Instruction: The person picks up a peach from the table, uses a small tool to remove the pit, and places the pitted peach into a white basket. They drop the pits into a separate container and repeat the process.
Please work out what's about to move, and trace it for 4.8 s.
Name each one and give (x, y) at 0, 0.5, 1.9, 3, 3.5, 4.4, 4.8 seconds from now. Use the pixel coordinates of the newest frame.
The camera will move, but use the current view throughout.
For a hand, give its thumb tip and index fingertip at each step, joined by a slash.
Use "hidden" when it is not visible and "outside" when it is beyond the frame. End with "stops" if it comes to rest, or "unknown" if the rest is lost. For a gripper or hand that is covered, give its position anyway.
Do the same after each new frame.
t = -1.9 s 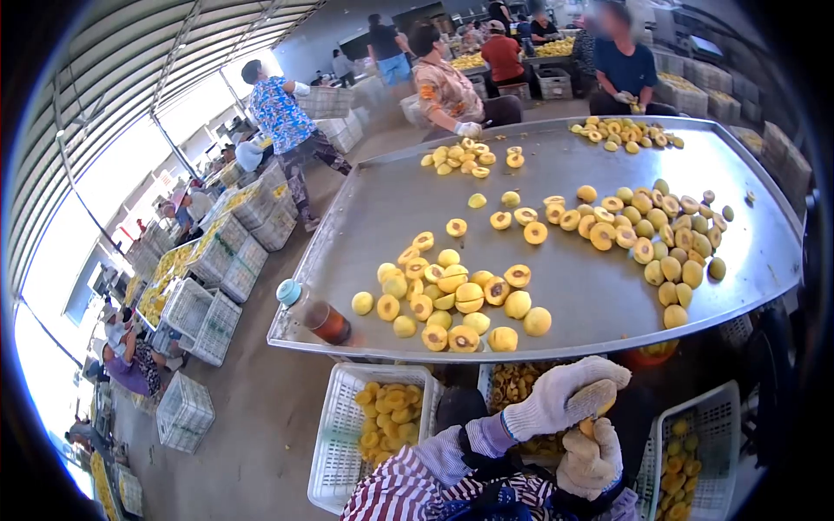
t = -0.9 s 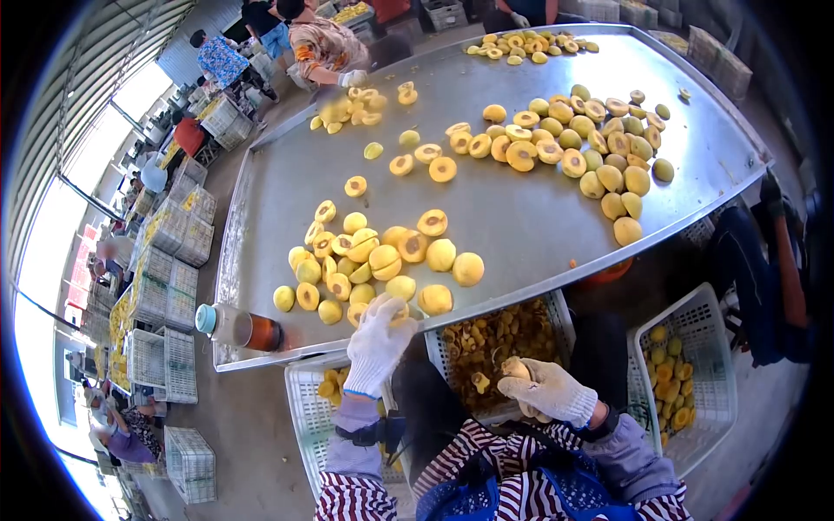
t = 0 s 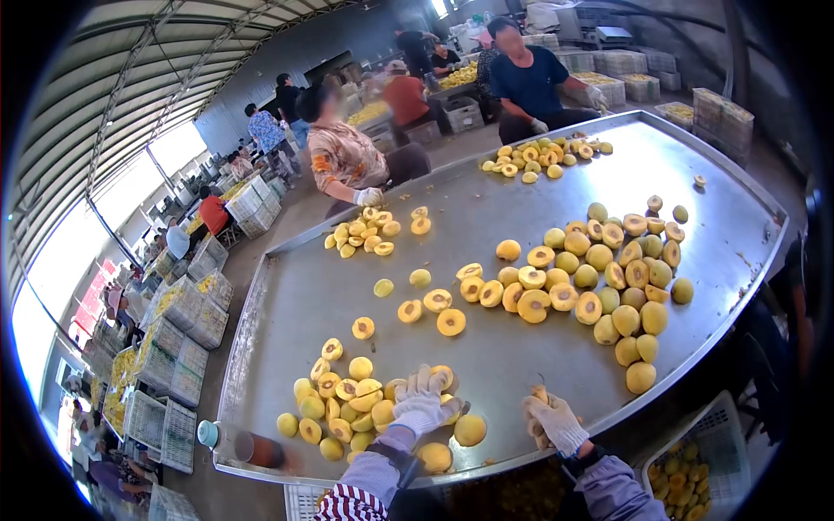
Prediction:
wooden-handled pitting tool: (540, 392) (531, 393) (532, 396) (531, 400) (532, 399) (529, 399) (560, 393)
yellow peach half: hidden hidden (489, 260) (509, 268) (483, 251) hidden hidden
left hand: (461, 403)/(439, 373) (460, 401)/(437, 372) (463, 317)/(465, 292) (518, 298)/(511, 265) (470, 282)/(458, 256) (505, 265)/(495, 251) (606, 275)/(589, 254)
right hand: (526, 400)/(532, 408) (520, 400)/(523, 405) (519, 404)/(521, 412) (520, 405)/(521, 409) (520, 405)/(523, 409) (521, 403)/(519, 406) (547, 399)/(547, 402)

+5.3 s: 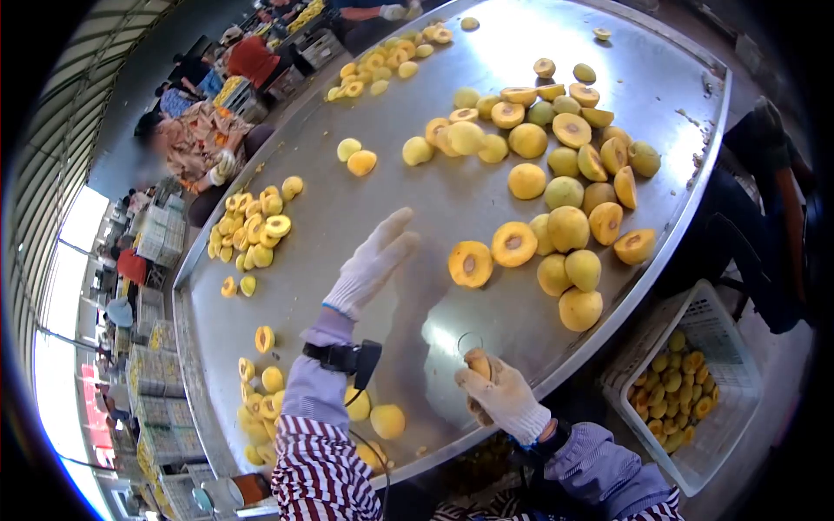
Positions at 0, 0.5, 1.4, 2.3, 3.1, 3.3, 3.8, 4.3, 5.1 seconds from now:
wooden-handled pitting tool: (476, 359) (463, 368) (447, 378) outside outside outside outside outside outside
left hand: (408, 237)/(401, 216) (262, 407)/(254, 395) (325, 403)/(321, 373) outside outside outside outside outside outside
right hand: (458, 373)/(461, 377) (445, 386)/(452, 370) (437, 393)/(449, 391) outside outside outside outside outside outside

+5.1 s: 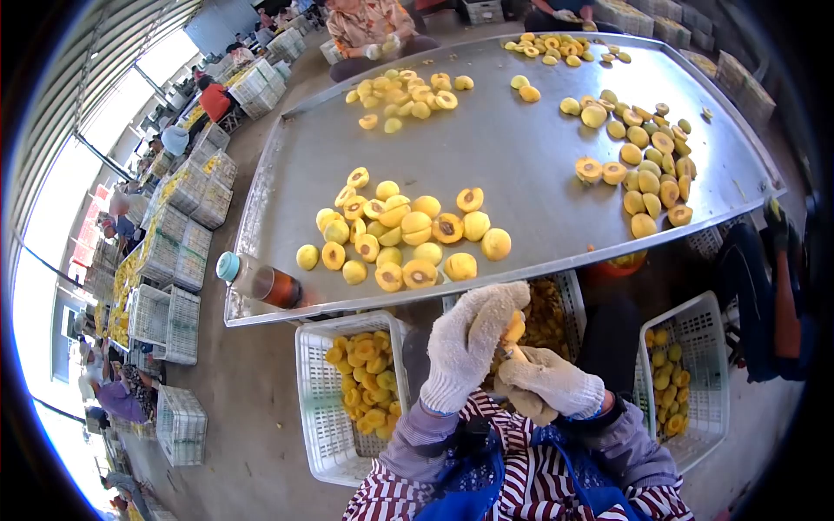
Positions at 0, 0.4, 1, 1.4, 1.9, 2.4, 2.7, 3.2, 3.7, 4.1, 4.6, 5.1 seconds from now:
wooden-handled pitting tool: (513, 353) (513, 350) (513, 346) (511, 336) (518, 324) (511, 336) (511, 338) (519, 341) (529, 341) (530, 353) (534, 357) (524, 339)
yellow peach half with dark pit: (447, 228) (447, 228) (447, 228) (448, 227) (459, 251) (468, 293) (478, 306) (499, 321) (530, 312) (547, 327) (469, 302) hidden
left hand: (501, 303)/(515, 295) (529, 329)/(531, 297) (393, 305)/(381, 292) (444, 219)/(440, 203) (464, 254)/(455, 234) (446, 280)/(475, 259) (436, 284)/(480, 267) (461, 315)/(494, 280) (523, 293)/(536, 279) (534, 321)/(559, 292) (442, 277)/(461, 269) (481, 241)/(480, 218)
right hand: (502, 367)/(500, 384) (525, 352)/(515, 387) (516, 361)/(515, 386) (511, 356)/(511, 374) (508, 346)/(509, 354) (493, 356)/(495, 350) (494, 356)/(500, 358) (501, 359)/(503, 354) (517, 350)/(525, 384) (535, 351)/(516, 385) (534, 374)/(532, 395) (524, 360)/(527, 378)

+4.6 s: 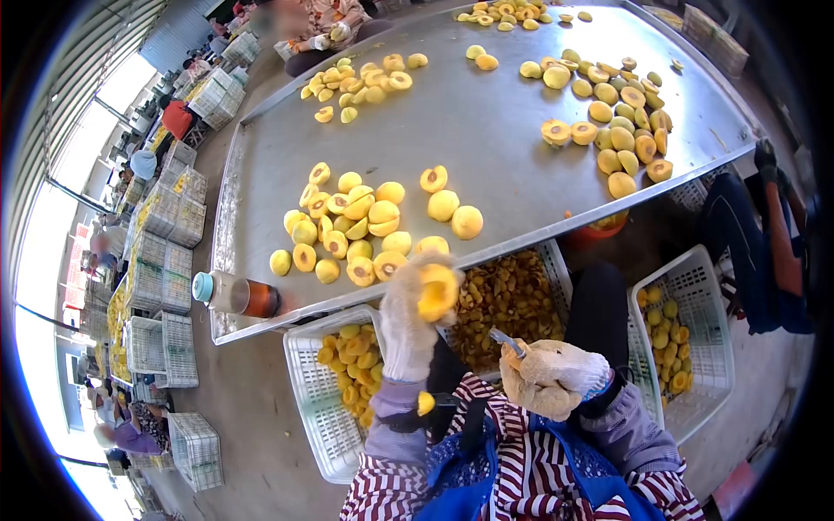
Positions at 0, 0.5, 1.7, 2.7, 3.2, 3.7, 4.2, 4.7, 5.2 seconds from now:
wooden-handled pitting tool: (511, 346) (500, 326) (512, 312) (508, 319) (516, 328) (533, 320) (534, 336) (529, 327) (538, 314)
yellow peach half: (443, 204) (445, 204) (493, 282) (483, 298) (510, 296) (535, 289) (525, 294) (534, 294) (380, 310)
left hand: (401, 271)/(424, 258) (447, 222)/(443, 198) (466, 257)/(486, 230) (469, 293)/(469, 261) (506, 295)/(510, 263) (546, 279)/(540, 249) (539, 284)/(549, 266) (516, 274)/(542, 264) (365, 291)/(380, 281)
right hand: (512, 366)/(514, 387) (501, 350)/(508, 367) (493, 324)/(492, 327) (491, 339)/(495, 321) (509, 340)/(513, 382) (540, 321)/(515, 351) (540, 318)/(515, 350) (537, 316)/(513, 344) (541, 315)/(540, 362)

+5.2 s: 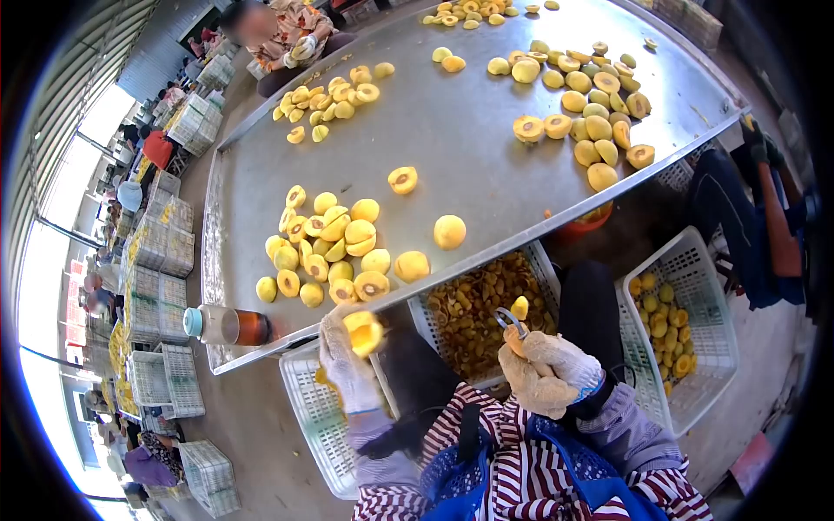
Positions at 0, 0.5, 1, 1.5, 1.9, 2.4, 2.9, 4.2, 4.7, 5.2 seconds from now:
wooden-handled pitting tool: (512, 332) (501, 311) (503, 306) (509, 315) (522, 325) (534, 323) (526, 327) (523, 353) (518, 344) (512, 348)
yellow peach half: (450, 231) (451, 221) (485, 274) (509, 282) (521, 291) (526, 300) (530, 308) (518, 335) (528, 328) (518, 327)
left hand: (340, 319)/(356, 306) (467, 225)/(448, 207) (451, 253)/(480, 244) (483, 264)/(501, 254) (499, 297)/(497, 265) (522, 300)/(519, 263) (519, 284)/(517, 267) (532, 319)/(532, 290) (525, 298)/(526, 284) (492, 285)/(528, 275)
right hand: (515, 333)/(518, 381) (496, 331)/(491, 336) (485, 322)/(494, 316) (492, 335)/(490, 336) (508, 339)/(501, 343) (515, 334)/(505, 336) (505, 342)/(504, 356) (526, 351)/(522, 380) (532, 355)/(524, 382) (522, 348)/(501, 375)

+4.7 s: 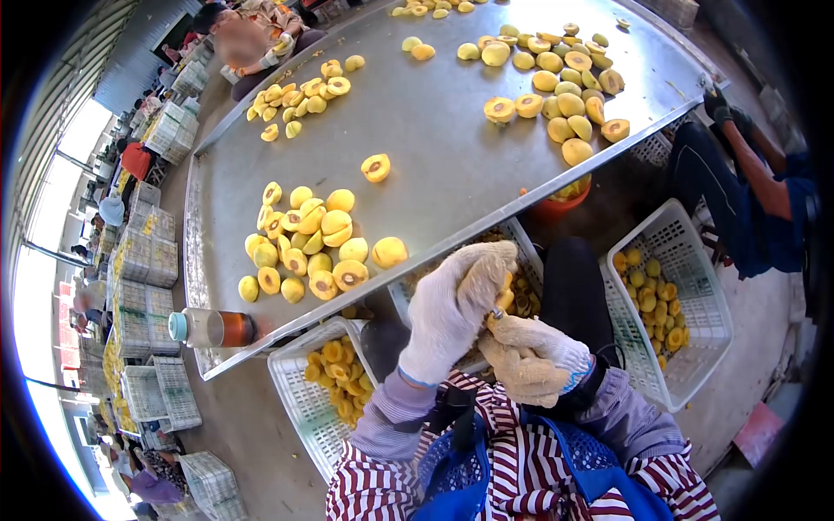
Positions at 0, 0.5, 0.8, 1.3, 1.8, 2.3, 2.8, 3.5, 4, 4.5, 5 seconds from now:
wooden-handled pitting tool: (496, 317) (491, 321) (492, 328) (468, 303) (468, 301) (441, 316) (445, 328) (454, 335) (456, 327) (458, 320) hidden
yellow peach half: (503, 294) (493, 293) (419, 304) hidden hidden hidden hidden hidden hidden hidden hidden
yellow peach half: (388, 253) (388, 253) (388, 253) (386, 248) (374, 240) (384, 285) (414, 312) (458, 303) (453, 294) (449, 286) hidden
left hand: (499, 266)/(501, 255) (461, 253)/(501, 244) (374, 282)/(406, 266) (401, 251)/(386, 239) (374, 224)/(371, 222) (333, 268)/(383, 244) (362, 294)/(411, 265) (447, 290)/(441, 262) (448, 301)/(429, 273) (439, 275)/(452, 254) (465, 288)/(446, 259)
right hand: (512, 327)/(506, 356) (501, 321)/(482, 351) (499, 344)/(501, 362) (459, 324)/(463, 327) (459, 329)/(463, 316) (429, 342)/(437, 332) (430, 356)/(454, 333) (451, 354)/(461, 373) (458, 349)/(478, 385) (455, 336)/(464, 361) (460, 333)/(475, 373)

